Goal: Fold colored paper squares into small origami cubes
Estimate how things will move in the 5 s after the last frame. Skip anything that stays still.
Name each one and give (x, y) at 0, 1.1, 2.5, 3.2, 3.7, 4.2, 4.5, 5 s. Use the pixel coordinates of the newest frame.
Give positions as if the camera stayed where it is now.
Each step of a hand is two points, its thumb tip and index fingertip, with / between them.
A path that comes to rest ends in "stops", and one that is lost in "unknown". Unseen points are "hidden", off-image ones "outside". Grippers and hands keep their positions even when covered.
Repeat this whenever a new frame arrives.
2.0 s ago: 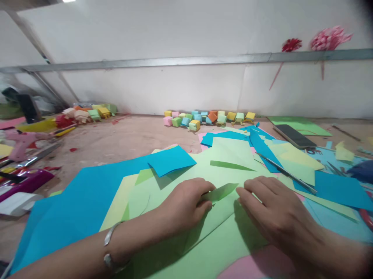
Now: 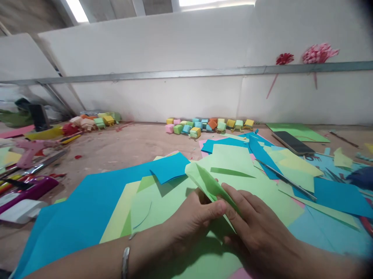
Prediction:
light green creased origami paper: (211, 190) (217, 211) (224, 228) (224, 238) (234, 224) (233, 226) (230, 230) (232, 231)
left hand: (233, 204)/(233, 191) (223, 204)/(224, 198) (225, 208)/(224, 208) (217, 214)/(228, 214) (225, 206)/(220, 199) (215, 211)/(222, 205) (218, 204)/(214, 205) (220, 210)/(220, 209)
right hand: (226, 230)/(216, 199) (239, 224)/(223, 196) (236, 208)/(230, 213) (234, 225)/(228, 219) (238, 192)/(235, 196) (236, 197)/(237, 203) (240, 203)/(239, 210) (238, 204)/(234, 208)

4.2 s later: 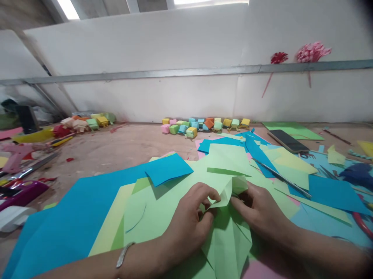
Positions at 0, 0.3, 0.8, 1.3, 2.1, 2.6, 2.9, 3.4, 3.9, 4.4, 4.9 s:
light green creased origami paper: (228, 226) (226, 230) (228, 231) (230, 235) (238, 231) (238, 235) (235, 238) (238, 234) (227, 242) (241, 236) (231, 231)
left hand: (211, 211)/(218, 205) (214, 205)/(210, 206) (216, 211)/(216, 210) (216, 210)/(217, 211) (232, 220)/(226, 207) (231, 221)/(224, 216) (228, 218)/(213, 211) (228, 207)/(223, 210) (211, 221)/(216, 217) (225, 198)/(234, 206) (224, 204)/(235, 208)
right hand: (232, 197)/(233, 203) (236, 203)/(235, 210) (234, 204)/(230, 208) (234, 205)/(230, 210) (232, 199)/(230, 203) (233, 206)/(233, 211) (230, 216)/(232, 222) (235, 206)/(231, 214) (233, 219)/(225, 222) (231, 204)/(227, 214) (231, 218)/(222, 217)

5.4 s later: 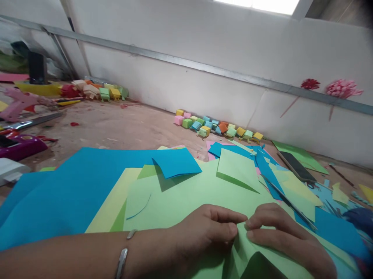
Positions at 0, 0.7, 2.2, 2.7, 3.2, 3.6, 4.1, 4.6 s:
light green creased origami paper: (256, 254) (264, 249) (243, 224) (245, 218) (251, 224) (249, 243) (257, 233) (266, 238)
left hand: (251, 233)/(253, 228) (254, 247)/(252, 216) (230, 204)/(233, 207) (233, 205)/(233, 207) (249, 220)/(242, 209) (237, 229)/(242, 228) (237, 215)/(241, 214) (242, 216)/(243, 220)
right hand: (265, 264)/(250, 242) (262, 244)/(252, 230) (253, 219)/(250, 223) (260, 209)/(262, 225) (258, 204)/(251, 207) (253, 223)/(240, 217) (254, 214)/(250, 197) (250, 209)/(246, 212)

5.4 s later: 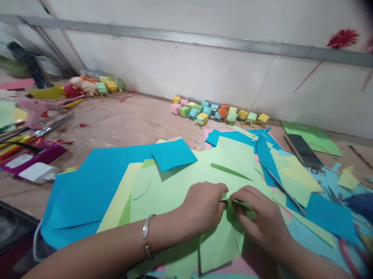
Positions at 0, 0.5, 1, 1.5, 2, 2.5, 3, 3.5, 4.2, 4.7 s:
light green creased origami paper: (224, 231) (238, 227) (235, 230) (231, 235) (232, 235) (231, 236) (229, 238) (228, 229) (223, 218) (225, 220)
left hand: (221, 201)/(223, 197) (234, 266)/(224, 243) (230, 213)/(220, 205) (219, 202)/(222, 206) (218, 206)/(223, 213) (225, 204)/(228, 201) (223, 204)/(224, 210) (236, 196)/(232, 190) (238, 190)/(251, 201) (240, 189)/(250, 201)
right hand: (240, 203)/(232, 205) (239, 199)/(230, 202) (240, 202)/(230, 202) (244, 209)/(239, 215) (243, 204)/(243, 220) (240, 212)/(237, 218) (244, 211)/(243, 229) (246, 205)/(238, 207) (238, 201)/(233, 194) (240, 197)/(235, 195)

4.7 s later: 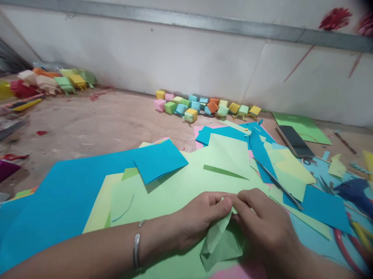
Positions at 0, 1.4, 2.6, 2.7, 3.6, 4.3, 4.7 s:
light green creased origami paper: (221, 236) (230, 217) (228, 193) (227, 193) (229, 201) (231, 198) (232, 198)
left hand: (237, 200)/(248, 208) (227, 189)/(236, 205) (216, 202)/(229, 188) (215, 205)/(229, 186) (221, 202)/(233, 196) (221, 200)/(221, 195) (217, 202)/(224, 195)
right hand: (237, 206)/(231, 202) (245, 190)/(238, 192) (238, 199)/(237, 203) (238, 197)/(232, 199) (240, 198)/(234, 192) (240, 192)/(237, 200) (241, 193)/(234, 196)

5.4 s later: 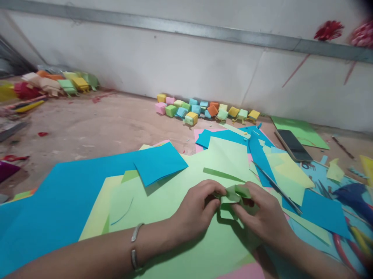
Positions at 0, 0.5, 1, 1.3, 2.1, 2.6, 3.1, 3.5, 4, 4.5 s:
light green creased origami paper: (231, 201) (238, 212) (240, 214) (237, 212) (231, 218) (231, 222) stops
left hand: (215, 200)/(225, 198) (225, 202)/(227, 205) (235, 208)/(228, 205) (231, 198)/(227, 200) (224, 216)/(226, 212) (215, 216)/(227, 217) (221, 215)/(224, 212) (222, 215)/(228, 206) (216, 216)/(230, 205) (218, 215)/(232, 206)
right hand: (237, 199)/(232, 200) (240, 206)/(231, 204) (236, 203)/(236, 215) (241, 198)/(243, 204) (235, 213)/(241, 218) (243, 221)/(240, 217) (243, 223)/(238, 222) (234, 213)/(237, 217) (241, 211)/(241, 226) (234, 210)/(233, 223)

